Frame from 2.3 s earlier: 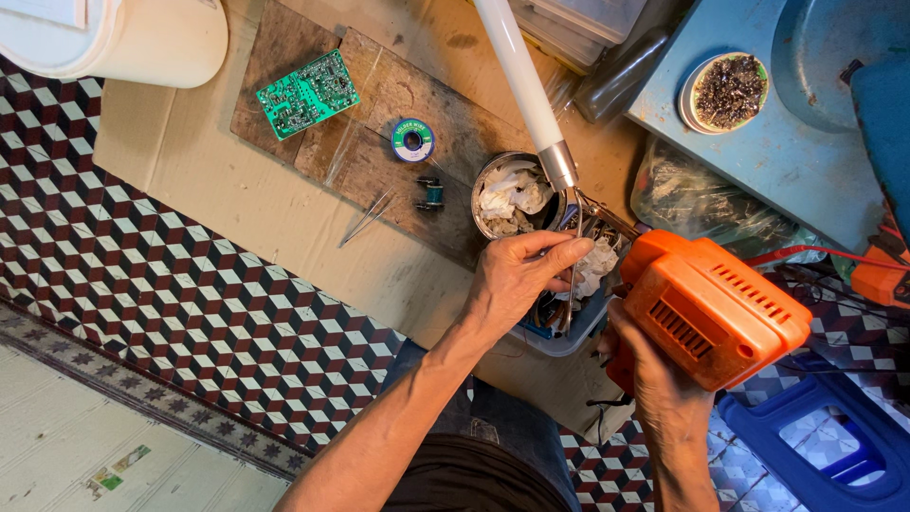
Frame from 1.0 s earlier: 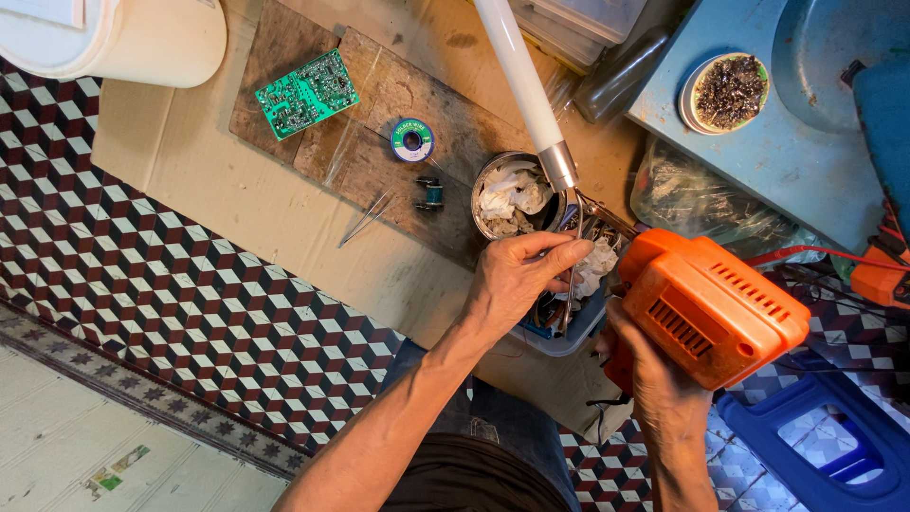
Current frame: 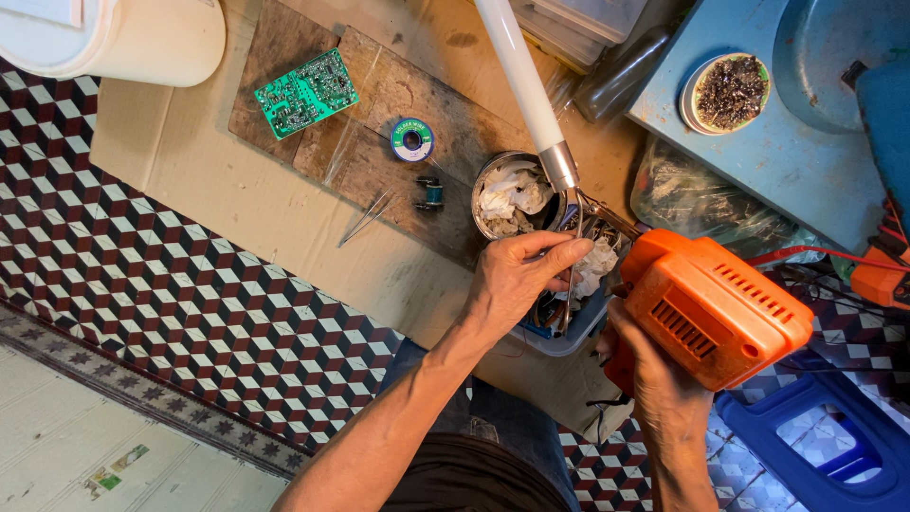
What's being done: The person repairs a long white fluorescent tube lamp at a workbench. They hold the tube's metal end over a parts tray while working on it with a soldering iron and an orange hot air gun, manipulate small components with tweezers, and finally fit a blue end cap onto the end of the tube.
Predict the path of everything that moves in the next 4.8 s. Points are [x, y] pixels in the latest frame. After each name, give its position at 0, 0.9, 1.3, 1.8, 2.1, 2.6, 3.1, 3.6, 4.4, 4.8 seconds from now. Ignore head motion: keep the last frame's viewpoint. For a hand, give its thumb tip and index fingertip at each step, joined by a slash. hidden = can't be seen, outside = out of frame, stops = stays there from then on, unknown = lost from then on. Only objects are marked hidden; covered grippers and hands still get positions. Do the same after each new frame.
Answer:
orange soldering gun: [704, 309] [704, 310] [705, 310] [705, 309] [705, 309] [704, 308] [710, 314] [730, 317] stops
right hand: [616, 312]/[628, 294] [618, 311]/[629, 295] [622, 315]/[632, 299] [619, 312]/[627, 296] [619, 312]/[629, 294] [618, 311]/[625, 296] [620, 315]/[630, 298] [636, 314]/[650, 299] stops

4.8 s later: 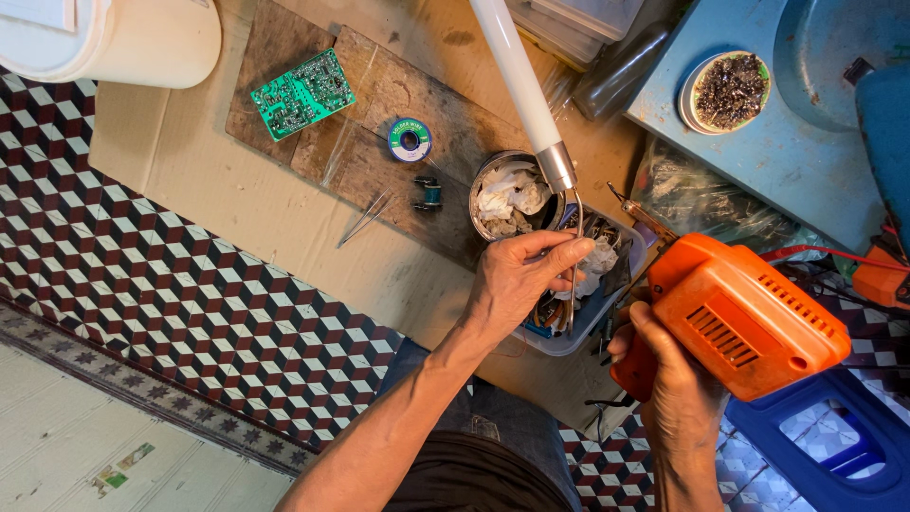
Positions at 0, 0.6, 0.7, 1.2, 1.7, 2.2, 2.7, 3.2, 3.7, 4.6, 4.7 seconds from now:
orange soldering gun: [737, 316] [738, 316] [739, 316] [738, 316] [736, 318] [700, 317] [628, 301] [615, 288] [626, 292] stops
right hand: [643, 313]/[651, 301] [642, 312]/[651, 300] [644, 312]/[652, 300] [644, 313]/[650, 303] [643, 314]/[649, 303] [652, 322]/[679, 300] [628, 331]/[667, 300] [621, 323]/[659, 285] [631, 316]/[650, 291] [572, 321]/[568, 285] [572, 319]/[568, 285]

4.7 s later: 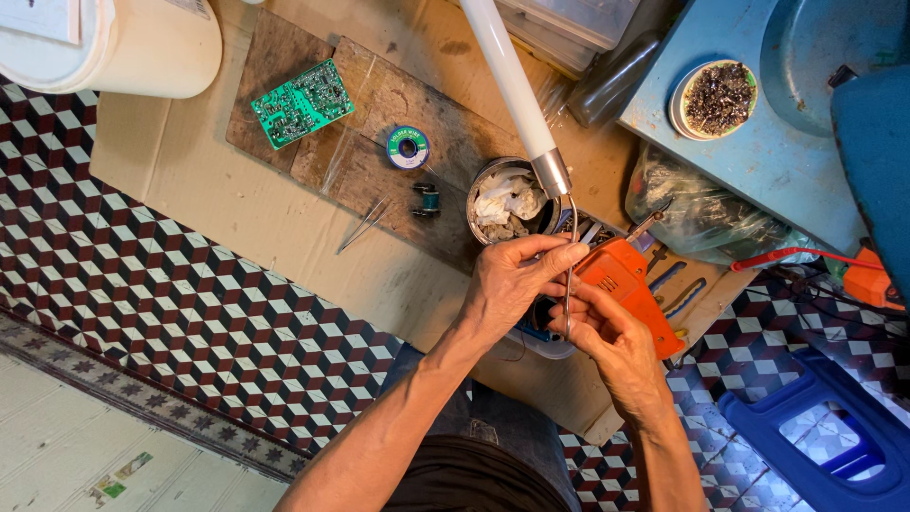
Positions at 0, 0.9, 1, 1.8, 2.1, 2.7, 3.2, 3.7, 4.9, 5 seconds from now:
long white tube lamp: [509, 75] [509, 75] [509, 75] [509, 75] [496, 50] [484, 28] [476, 21] [472, 8] [471, 17] [472, 21]
curved metal locking forceps: [570, 272] [571, 273] [570, 273] [555, 294] [537, 284] [543, 299] [583, 297] stops
left hand: [573, 252]/[577, 241] [573, 254]/[579, 245] [573, 253]/[579, 247] [526, 251]/[529, 239] [531, 136]/[508, 144] [538, 186]/[544, 176] [529, 193]/[546, 167] stops
right hand: [569, 322]/[564, 289] [556, 323]/[563, 287] [552, 324]/[559, 291] [532, 358]/[546, 327] [524, 341]/[548, 323] [522, 349]/[556, 320] [560, 307]/[579, 300] [558, 266]/[573, 260] [562, 326]/[566, 324] [549, 351]/[561, 348]

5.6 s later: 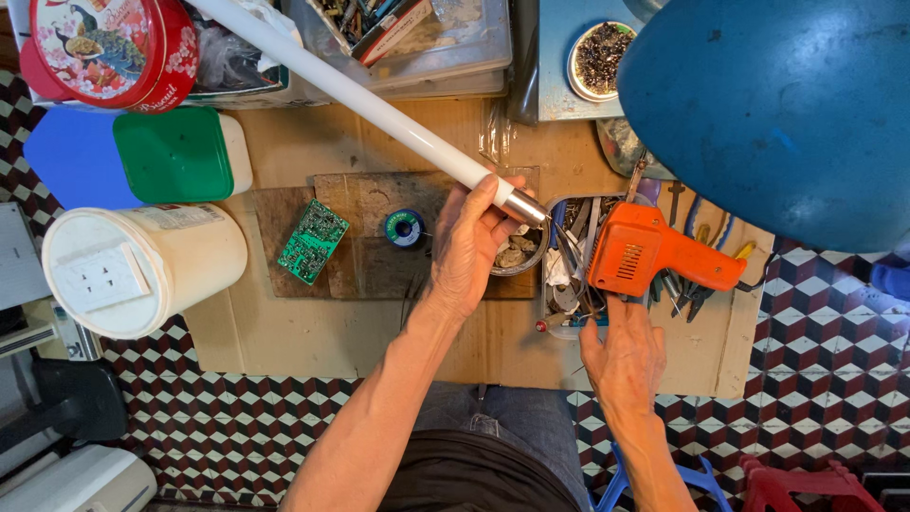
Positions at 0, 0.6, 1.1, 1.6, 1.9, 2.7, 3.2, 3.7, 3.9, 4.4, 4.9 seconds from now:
long white tube lamp: [363, 102] [393, 111] [412, 119] [420, 124] [422, 126] [428, 127] stops
curved metal locking forceps: [573, 266] [577, 264] [566, 246] [560, 245] stops
left hand: [486, 183]/[494, 172] [494, 173]/[504, 161] [484, 169]/[495, 149] [482, 169]/[496, 152] [481, 171]/[497, 155] [481, 172]/[496, 153] [478, 175]/[494, 151] stops
right hand: [591, 326]/[609, 291] [605, 327]/[640, 286] [617, 289]/[635, 245] [613, 286]/[629, 243] [599, 287]/[618, 247] [597, 286]/[618, 250] [598, 286]/[618, 250] [602, 282]/[618, 246] [602, 284]/[617, 248] [601, 282]/[609, 247] [603, 282]/[609, 246]

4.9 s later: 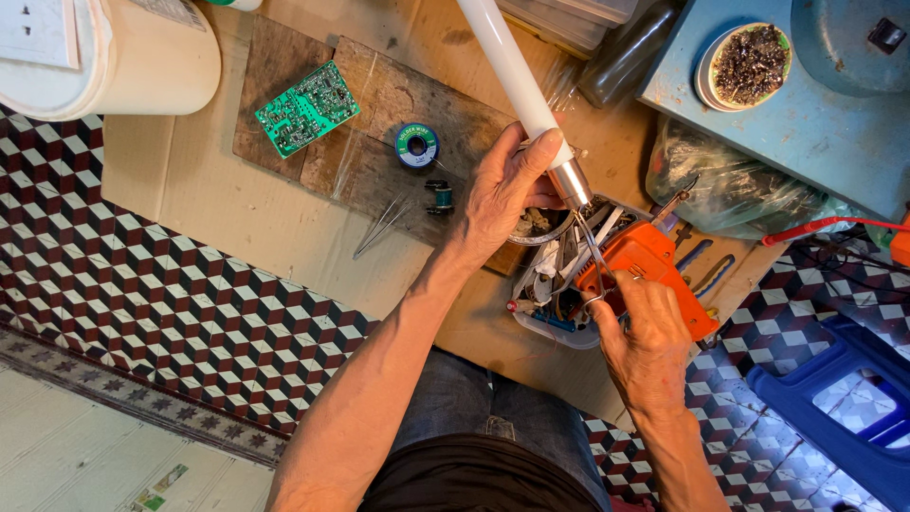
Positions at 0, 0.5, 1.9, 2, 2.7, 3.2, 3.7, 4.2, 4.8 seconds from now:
long white tube lamp: [513, 71] [513, 71] outside stops
curved metal locking forceps: [597, 256] [597, 256] [589, 237] [588, 232] [602, 224] [604, 224] [598, 224] [595, 234] [584, 245]
left hand: [543, 144]/[561, 122] [542, 144]/[561, 121] [606, 263]/[605, 276] [601, 261]/[604, 270] [621, 233]/[631, 231] [629, 234]/[630, 235] [623, 240]/[626, 241] [608, 264]/[609, 273] [600, 269]/[610, 260]
right hand: [592, 304]/[616, 274] [589, 303]/[614, 277] [599, 305]/[620, 266] [600, 303]/[628, 263] outside outside outside [765, 285]/[773, 255] [648, 298]/[675, 247]

